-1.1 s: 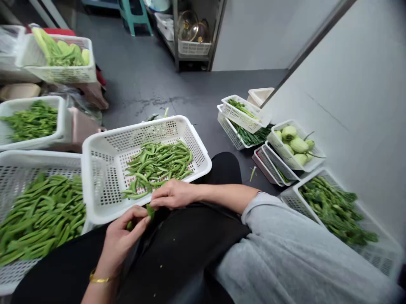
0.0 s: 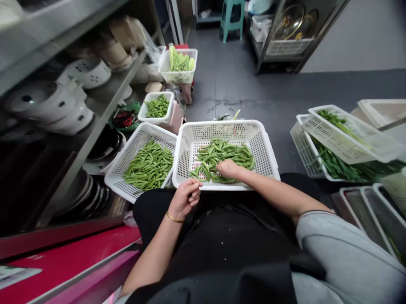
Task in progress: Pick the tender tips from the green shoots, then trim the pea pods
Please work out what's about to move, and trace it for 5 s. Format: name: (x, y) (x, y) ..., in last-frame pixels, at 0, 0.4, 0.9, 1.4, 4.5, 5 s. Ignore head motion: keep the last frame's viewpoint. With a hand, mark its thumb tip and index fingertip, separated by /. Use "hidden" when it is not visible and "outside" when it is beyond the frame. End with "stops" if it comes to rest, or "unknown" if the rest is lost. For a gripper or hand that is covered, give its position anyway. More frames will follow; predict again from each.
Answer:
green pea pod: hidden (208, 187) (218, 191) (204, 210) hidden hidden
green pea pod: hidden hidden hidden hidden (222, 209) (210, 198)
left hand: (200, 185)/(201, 186) (218, 193)/(216, 195) (220, 186)/(215, 190) (206, 212)/(206, 219) unknown
right hand: (221, 169)/(221, 170) (213, 186)/(212, 187) (220, 199)/(220, 200) (238, 187)/(237, 188) (223, 190)/(222, 189) (231, 199)/(228, 192)

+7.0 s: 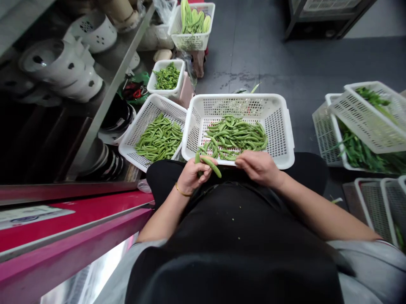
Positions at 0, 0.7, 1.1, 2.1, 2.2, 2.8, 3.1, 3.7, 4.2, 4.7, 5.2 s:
green pea pod: (213, 166) (208, 179) (201, 180) (206, 181) (206, 183) hidden hidden hidden hidden hidden hidden
green pea pod: hidden hidden (259, 164) (222, 179) (222, 181) (215, 165) (219, 172) (195, 164) (194, 173) hidden hidden
green pea pod: hidden hidden hidden hidden hidden hidden hidden hidden (232, 155) (225, 168) (215, 180)
left hand: (210, 167)/(216, 163) (213, 168)/(220, 165) (216, 161)/(217, 166) (224, 168)/(225, 170) (224, 168)/(225, 171) (210, 158)/(210, 158) (215, 173)/(213, 173) (196, 155)/(193, 159) (205, 161)/(205, 159) (224, 162)/(222, 166) (218, 177)/(221, 180)
right hand: (238, 163)/(237, 167) (243, 149)/(241, 150) (253, 167)/(254, 168) (231, 162)/(228, 160) (228, 161)/(228, 162) (239, 169)/(237, 164) (228, 171)/(228, 176) (248, 175)/(244, 176) (236, 152)/(234, 153) (231, 173)/(233, 174) (249, 165)/(244, 155)

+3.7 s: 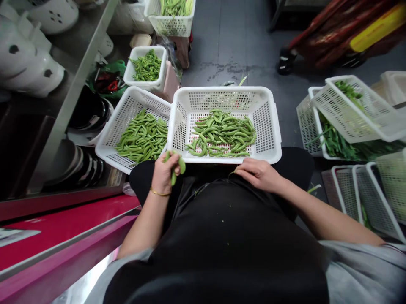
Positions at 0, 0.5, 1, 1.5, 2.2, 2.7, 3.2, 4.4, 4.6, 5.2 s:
green pea pod: (182, 165) (180, 177) hidden hidden hidden hidden hidden hidden hidden hidden
green pea pod: hidden (221, 152) (213, 168) (203, 182) (176, 159) hidden hidden hidden hidden hidden
green pea pod: hidden hidden hidden hidden hidden (212, 151) (214, 166) (204, 180) (212, 169) (174, 164)
left hand: (182, 156)/(180, 160) (192, 162)/(192, 160) (213, 162)/(211, 166) (206, 179)/(210, 181) (172, 154)/(177, 150) (150, 131)/(147, 125) (210, 160)/(210, 154) (212, 183)/(213, 182) (212, 175)/(213, 175) (175, 157)/(177, 158)
right hand: (237, 174)/(233, 175) (225, 149)/(224, 150) (220, 173)/(222, 173) (237, 165)/(232, 155) (230, 177)/(232, 183) (215, 149)/(215, 150) (213, 160)/(214, 158) (215, 178)/(216, 181) (216, 166)/(215, 171) (233, 181)/(228, 176)

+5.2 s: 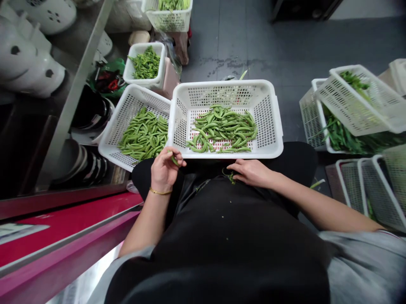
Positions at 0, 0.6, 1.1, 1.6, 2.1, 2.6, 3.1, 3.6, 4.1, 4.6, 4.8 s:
green pea pod: hidden hidden (223, 148) (225, 150) (213, 179) (211, 164) (206, 163) (214, 172) (208, 181) (208, 180) (206, 179)
left hand: (176, 152)/(177, 153) (194, 147)/(196, 154) (201, 148)/(204, 154) (206, 154)/(208, 153) (214, 167)/(215, 169) (206, 156)/(204, 159) (202, 162)/(201, 161) (214, 168)/(213, 175) (213, 189)/(204, 190) (214, 170)/(217, 180) (211, 167)/(219, 176)
right hand: (235, 176)/(230, 171) (222, 148)/(221, 148) (228, 152)/(226, 151) (219, 150)/(223, 149) (218, 160)/(219, 161) (227, 162)/(230, 166) (215, 167)/(218, 170) (222, 164)/(222, 167) (219, 179)/(219, 179) (216, 163)/(218, 170) (218, 169)/(214, 168)

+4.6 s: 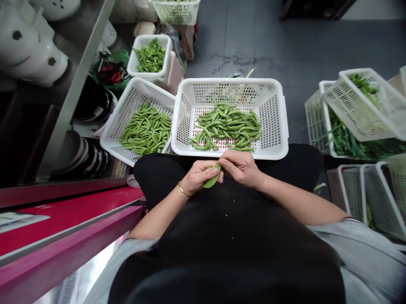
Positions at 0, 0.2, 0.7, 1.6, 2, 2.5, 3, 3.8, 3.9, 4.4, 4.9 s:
green pea pod: (212, 179) (210, 178) (209, 179) (208, 169) (204, 186) (208, 165) (185, 158) (201, 158) hidden hidden hidden
green pea pod: hidden hidden hidden hidden hidden hidden hidden (237, 149) (238, 148) (217, 142) (214, 178)
left hand: (219, 169)/(221, 179) (216, 166)/(223, 176) (218, 162)/(218, 171) (220, 169)/(215, 169) (222, 179)/(216, 178) (212, 150)/(213, 156) (186, 149)/(189, 149) (207, 146)/(216, 150) (209, 151)/(214, 153) (218, 141)/(214, 144) (212, 179)/(211, 181)
right hand: (221, 162)/(222, 169) (223, 169)/(219, 167) (220, 163)/(224, 168) (220, 164)/(216, 164) (224, 177)/(224, 176) (225, 152)/(228, 163) (245, 177)/(242, 173) (239, 144)/(238, 144) (238, 143)/(236, 142) (226, 149)/(222, 146) (240, 165)/(241, 167)

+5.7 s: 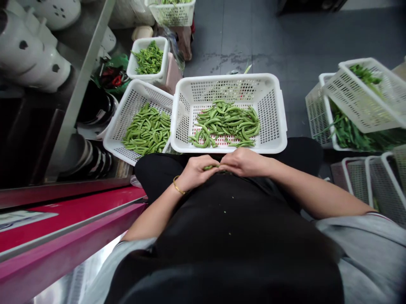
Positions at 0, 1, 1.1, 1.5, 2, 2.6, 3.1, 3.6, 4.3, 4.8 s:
green pea pod: (211, 167) (197, 164) (193, 165) hidden hidden hidden hidden hidden hidden hidden
green pea pod: hidden hidden (249, 137) (217, 165) (207, 160) (216, 172) (190, 151) (192, 150) hidden hidden
left hand: (221, 170)/(223, 168) (195, 146)/(197, 156) (200, 150)/(202, 154) (216, 156)/(214, 159) (204, 152)/(202, 156) (213, 174)/(213, 166) (186, 141)/(188, 145) (204, 152)/(205, 149) (224, 143)/(216, 142) (210, 140)/(205, 142)
right hand: (218, 168)/(222, 170) (251, 140)/(251, 140) (250, 139)/(250, 140) (222, 161)/(220, 160) (228, 150)/(227, 150) (218, 173)/(225, 175) (239, 173)/(237, 170) unknown

